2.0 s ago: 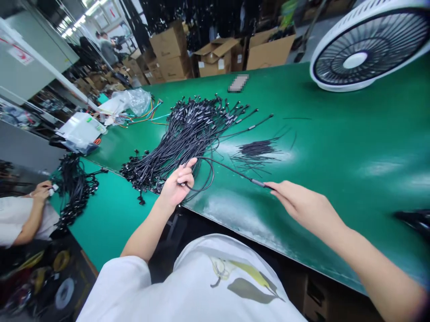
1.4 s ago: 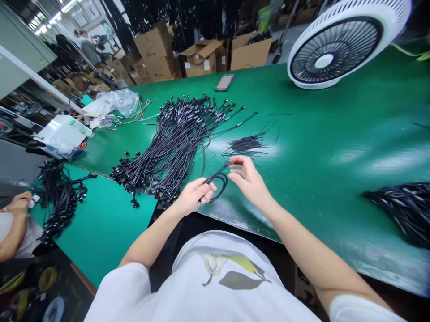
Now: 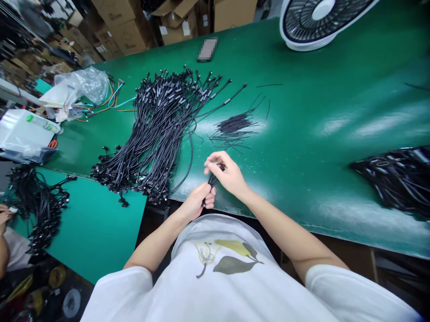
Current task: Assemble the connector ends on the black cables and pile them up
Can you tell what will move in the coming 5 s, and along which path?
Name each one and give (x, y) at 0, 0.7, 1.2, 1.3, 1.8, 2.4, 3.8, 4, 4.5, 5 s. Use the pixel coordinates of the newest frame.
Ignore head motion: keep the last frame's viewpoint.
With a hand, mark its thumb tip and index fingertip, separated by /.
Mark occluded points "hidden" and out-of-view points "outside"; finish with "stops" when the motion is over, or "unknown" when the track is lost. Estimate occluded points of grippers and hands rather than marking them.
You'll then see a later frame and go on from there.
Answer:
black cable with connectors: (213, 182) (221, 194) (214, 175) (212, 175) (217, 172) (205, 199) (215, 169) (249, 161) hidden hidden
black twist tie: (268, 109) (268, 109) (266, 115) (258, 133) (213, 178) hidden hidden hidden hidden hidden
left hand: (212, 182)/(213, 192) (219, 194)/(215, 201) (212, 181)/(212, 188) (214, 177)/(215, 183) (214, 178)/(217, 174) (214, 189)/(212, 196) (224, 197)/(219, 163) (218, 190)/(224, 175) (184, 185)/(185, 178) (184, 182)/(189, 173)
right hand: (209, 164)/(207, 163) (226, 175)/(232, 176) (262, 103)/(264, 114) (256, 127)/(255, 134) (215, 185)/(214, 186) (214, 193)/(216, 195) (216, 180)/(214, 168) (257, 172)/(251, 170) outside unknown

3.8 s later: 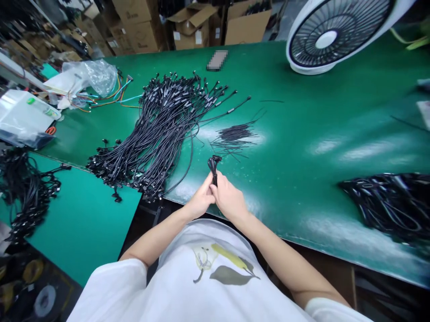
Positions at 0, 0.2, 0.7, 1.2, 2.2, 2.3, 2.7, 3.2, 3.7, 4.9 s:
black cable with connectors: (214, 172) (248, 169) hidden hidden hidden hidden hidden hidden hidden hidden
black cable with connectors: (192, 147) (192, 147) (192, 147) (191, 143) (128, 155) (109, 139) (108, 152) (209, 170) (176, 158) (195, 183)
left hand: (221, 201)/(219, 167) (215, 193)/(222, 180) (182, 185)/(183, 178) (183, 181)/(188, 173) (30, 244)/(53, 219) unknown
right hand: (214, 183)/(214, 171) (254, 180)/(249, 177) outside unknown

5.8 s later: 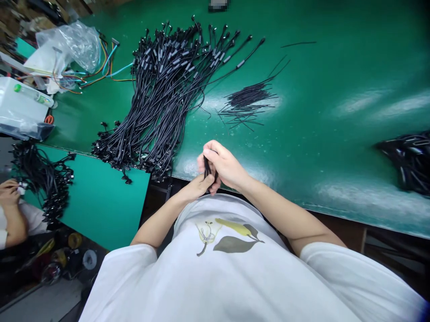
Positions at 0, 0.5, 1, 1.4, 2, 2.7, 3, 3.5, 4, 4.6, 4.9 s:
black cable with connectors: (209, 170) (210, 172) (190, 160) (190, 151) (190, 152) (216, 170) (218, 159) (219, 161) (219, 162) (228, 159) (228, 173)
left hand: (213, 175)/(219, 185) (213, 170)/(215, 179) (186, 152)/(193, 158) (187, 149)/(195, 143) (190, 148)/(199, 147) (218, 161)/(220, 171) (217, 158)/(225, 166) (213, 163)/(226, 170) (218, 167)/(223, 171) (223, 164)/(223, 169) (230, 164)/(232, 176)
right hand: (202, 148)/(206, 152) (200, 150)/(203, 151) (200, 168)/(195, 160) (202, 161)/(199, 152) (204, 164)/(195, 157) (214, 136)/(217, 145) (217, 147)/(219, 141) (237, 138)/(222, 141) (219, 141)/(223, 142) (230, 150)/(229, 148) (236, 137)/(234, 138)

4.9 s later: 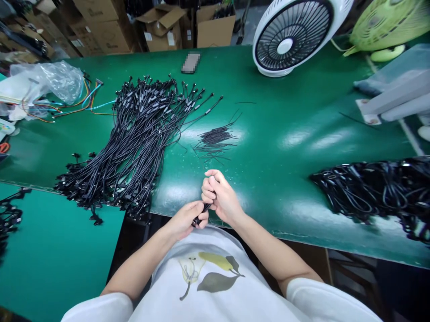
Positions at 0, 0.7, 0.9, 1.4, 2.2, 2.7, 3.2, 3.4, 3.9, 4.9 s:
black cable with connectors: (203, 211) (178, 190) (180, 182) (196, 183) (196, 211) (190, 188) (190, 176) (182, 190) (190, 196) (194, 197)
black twist tie: (245, 102) (248, 104) (238, 115) (192, 187) hidden hidden hidden hidden hidden hidden
left hand: (204, 201)/(208, 212) (175, 188)/(180, 193) (178, 183)/(183, 182) (192, 187)/(198, 187) (198, 210)/(200, 215) (187, 195)/(193, 188) (184, 195)/(192, 200) (187, 193)/(193, 198) (190, 204)/(193, 198) (197, 208)/(198, 200)
right hand: (207, 177)/(206, 177) (244, 87)/(243, 87) (236, 108)/(234, 113) (197, 195)/(197, 197) (201, 208)/(204, 211) (191, 194)/(194, 198) (187, 183)/(199, 191) (186, 195)/(199, 204) (190, 200)/(202, 207) (200, 195)/(196, 185)

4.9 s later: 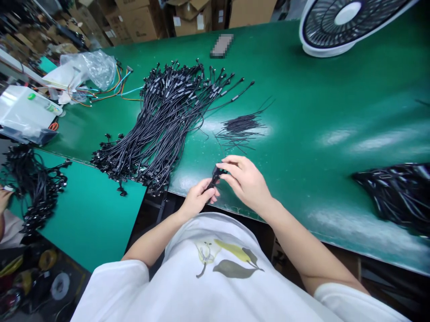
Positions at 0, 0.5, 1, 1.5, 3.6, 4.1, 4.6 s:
black cable with connectors: (215, 179) (220, 180) (226, 183) (237, 181) hidden hidden hidden
left hand: (217, 189)/(218, 184) (224, 190)/(227, 182) (229, 188)/(230, 186) (232, 203)/(231, 179) (144, 164)/(142, 156) (125, 150)/(126, 150) (107, 139)/(111, 138)
right hand: (222, 176)/(218, 166) (230, 163)/(223, 165) (226, 162)/(230, 160) (246, 152)/(246, 155) unknown

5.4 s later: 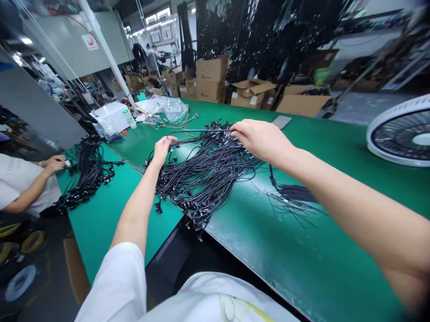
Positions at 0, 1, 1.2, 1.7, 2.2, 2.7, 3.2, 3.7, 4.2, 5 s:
black cable with connectors: (212, 131) (277, 193) (280, 223) (265, 199) (270, 225) (291, 235) (254, 205) (251, 204) (274, 225) (292, 238)
left hand: (171, 137)/(176, 142) (232, 196)/(234, 201) (275, 228)/(278, 227) (237, 195)/(244, 200) (276, 224)/(281, 227) (283, 230)/(275, 246) (232, 196)/(240, 202) (239, 204)/(243, 199) (273, 230)/(270, 237) (297, 260)/(282, 256)

